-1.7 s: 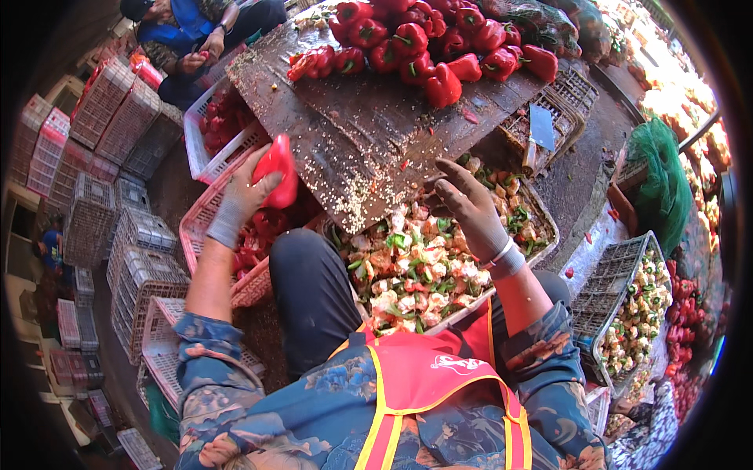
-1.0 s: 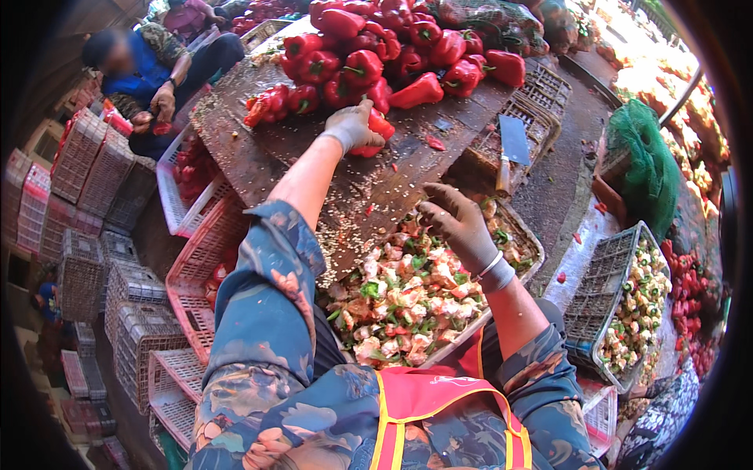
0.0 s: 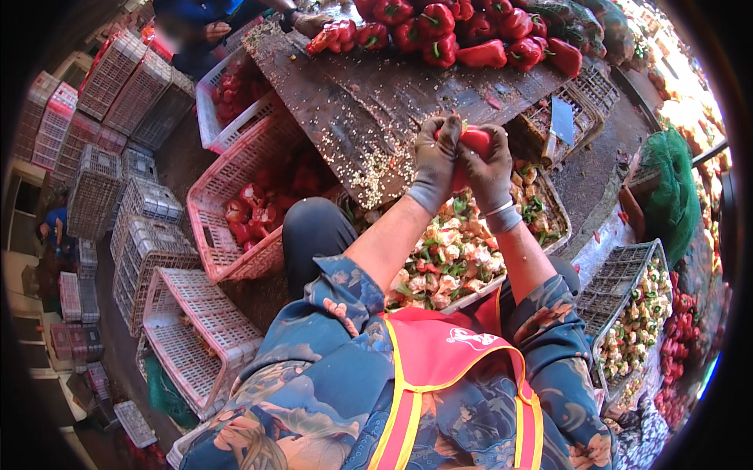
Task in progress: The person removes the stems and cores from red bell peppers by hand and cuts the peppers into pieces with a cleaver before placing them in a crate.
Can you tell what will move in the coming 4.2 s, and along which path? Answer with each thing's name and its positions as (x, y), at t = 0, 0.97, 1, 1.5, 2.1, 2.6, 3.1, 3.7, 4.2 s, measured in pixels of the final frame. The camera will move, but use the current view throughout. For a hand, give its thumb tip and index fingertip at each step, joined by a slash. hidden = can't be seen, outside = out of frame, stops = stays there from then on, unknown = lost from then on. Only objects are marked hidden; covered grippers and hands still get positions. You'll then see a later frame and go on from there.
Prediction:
cleaver: (561, 123) (561, 123) (561, 123) (561, 123) (561, 123) (561, 123) (568, 121) (547, 77) (479, 83)
red bell pepper: (468, 147) (388, 181) (386, 184) (361, 203) (343, 196) (281, 165) hidden hidden hidden
pepper core with stem: hidden hidden hidden (423, 153) (376, 156) hidden hidden hidden hidden
red bell pepper: (482, 54) (482, 54) (482, 54) (482, 54) (482, 54) (482, 54) (493, 45) (485, 77) (390, 99)
red bell pepper: (525, 53) (525, 53) (525, 53) (525, 53) (525, 53) (525, 53) (525, 53) (525, 53) (445, 71)
left hand: (452, 117)/(457, 125) (414, 166)/(418, 156) (416, 169)/(418, 160) (371, 165)/(391, 161) (382, 187)/(387, 172) (292, 179)/(290, 153) (498, 73)/(508, 49) (499, 56)/(505, 57) (410, 119)/(424, 81)
right hand: (458, 145)/(475, 130) (415, 198)/(409, 146) (414, 203)/(407, 156) (404, 159)/(417, 131) (363, 161)/(367, 141) (473, 156)/(481, 128) (559, 150)/(569, 140) (547, 93)/(545, 85) (491, 128)/(486, 110)

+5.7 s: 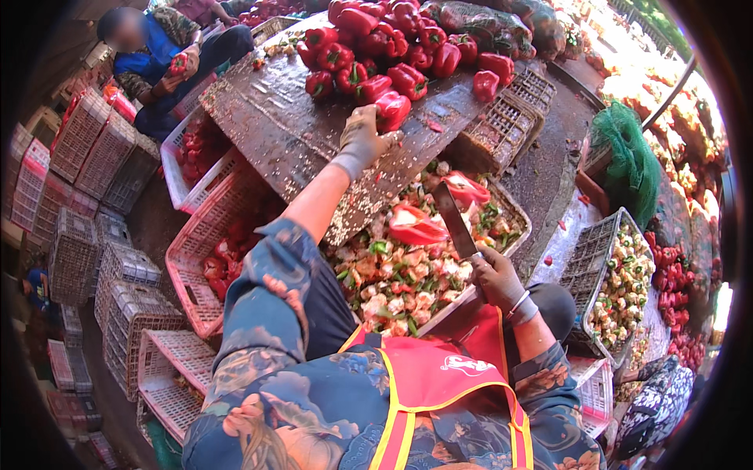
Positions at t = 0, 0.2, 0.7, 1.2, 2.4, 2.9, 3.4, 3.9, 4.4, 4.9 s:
cleaver: (454, 221) (464, 208) (455, 242) (454, 173) (575, 137) (433, 180) (536, 103) (426, 174) (434, 153) (440, 145)
red bell pepper: (391, 112) (392, 109) (429, 218) (432, 246) stops
red bell pepper: (373, 89) (373, 89) (373, 89) (385, 101) (450, 193) stops
red bell pepper: (407, 80) (407, 80) (407, 80) (407, 80) (458, 123) (407, 211) stops
red bell pepper: (351, 78) (351, 78) (351, 78) (351, 78) (351, 78) (351, 83) (406, 117) (376, 155) stops
red bell pepper: (335, 58) (335, 58) (335, 58) (335, 58) (335, 58) (335, 58) (335, 58) (371, 88) (373, 107) (381, 107)
left hand: (397, 135)/(378, 110) (396, 120)/(376, 100) (398, 116)/(387, 95) (390, 104)/(376, 92) (430, 105)/(425, 89) (345, 80)/(347, 76) (391, 120)/(389, 120) (384, 93)/(361, 67) (365, 113)/(360, 112) (389, 123)/(366, 93)
right hand: (473, 256)/(466, 253) (479, 247)/(473, 238) (470, 250)/(465, 248) (480, 218)/(470, 215) (519, 191)/(503, 194) (456, 221)/(453, 216) (496, 184)/(484, 169) (455, 215)/(448, 211) (457, 195)/(450, 193) (460, 186)/(450, 186)

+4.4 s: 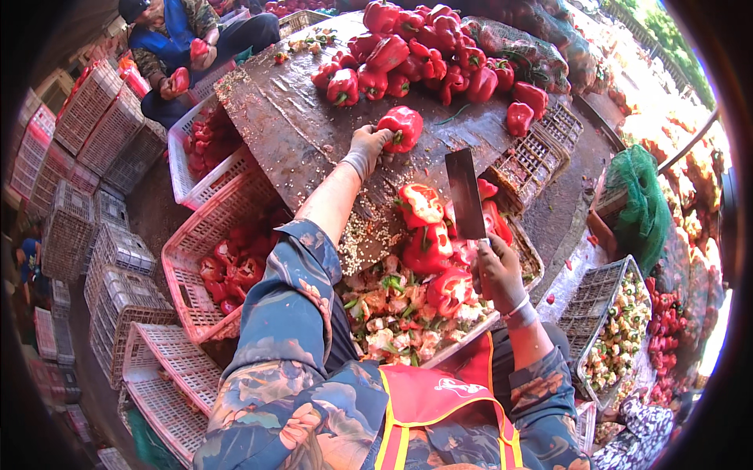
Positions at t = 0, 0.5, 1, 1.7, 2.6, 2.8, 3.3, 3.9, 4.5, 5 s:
cleaver: (466, 196) (473, 189) (486, 128) (444, 161) (445, 160) (510, 84) (411, 172) (400, 178) (462, 163) (532, 91)
red bell pepper: (400, 128) (409, 130) (448, 119) (404, 145) stops
red bell pepper: (372, 82) (372, 82) (372, 82) (375, 84) (371, 101) (358, 120) (438, 195) stops
red bell pepper: (342, 87) (342, 87) (342, 87) (342, 87) (342, 87) (342, 87) (333, 104) (292, 192) stops
red bell pepper: hidden hidden (350, 77) (350, 77) (350, 77) (350, 77) (350, 77) (350, 77) (361, 95) (365, 113)
left hand: (390, 133)/(385, 130) (415, 148)/(395, 111) (441, 134)/(427, 87) (370, 97)/(353, 76) (378, 96)/(366, 88) (356, 115)/(354, 100) (343, 110)/(314, 92) (343, 147)/(332, 122) (362, 103)/(354, 88) (360, 114)/(356, 106)
right hand: (481, 243)/(473, 239) (486, 235)/(475, 231) (520, 197)/(502, 198) (460, 204)/(454, 201) (462, 204)/(453, 199) (500, 186)/(478, 192) (439, 212)/(430, 209) (436, 203)/(428, 208) (481, 203)/(468, 202) (529, 178)/(508, 173)

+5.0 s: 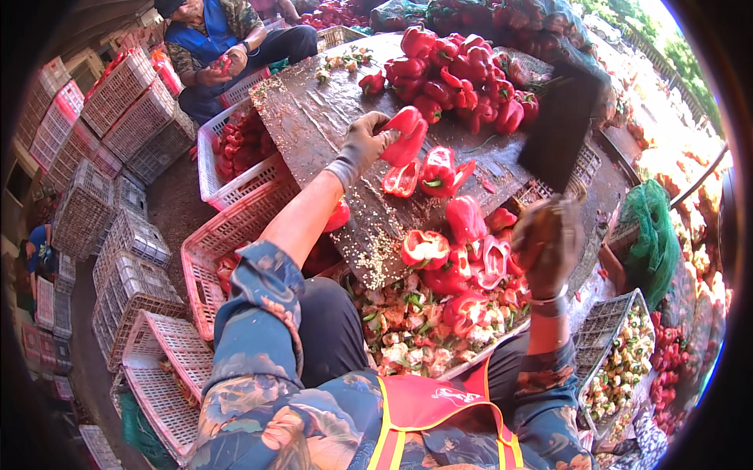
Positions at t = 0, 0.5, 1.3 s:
cleaver: (560, 129) (537, 153) (570, 152)
red bell pepper: (404, 135) (418, 216) (418, 216)
left hand: (398, 135)/(394, 127) (387, 175)/(384, 161) (411, 146)/(405, 132)
right hand: (551, 209)/(533, 204) (543, 193)/(538, 193) (569, 172)/(569, 177)

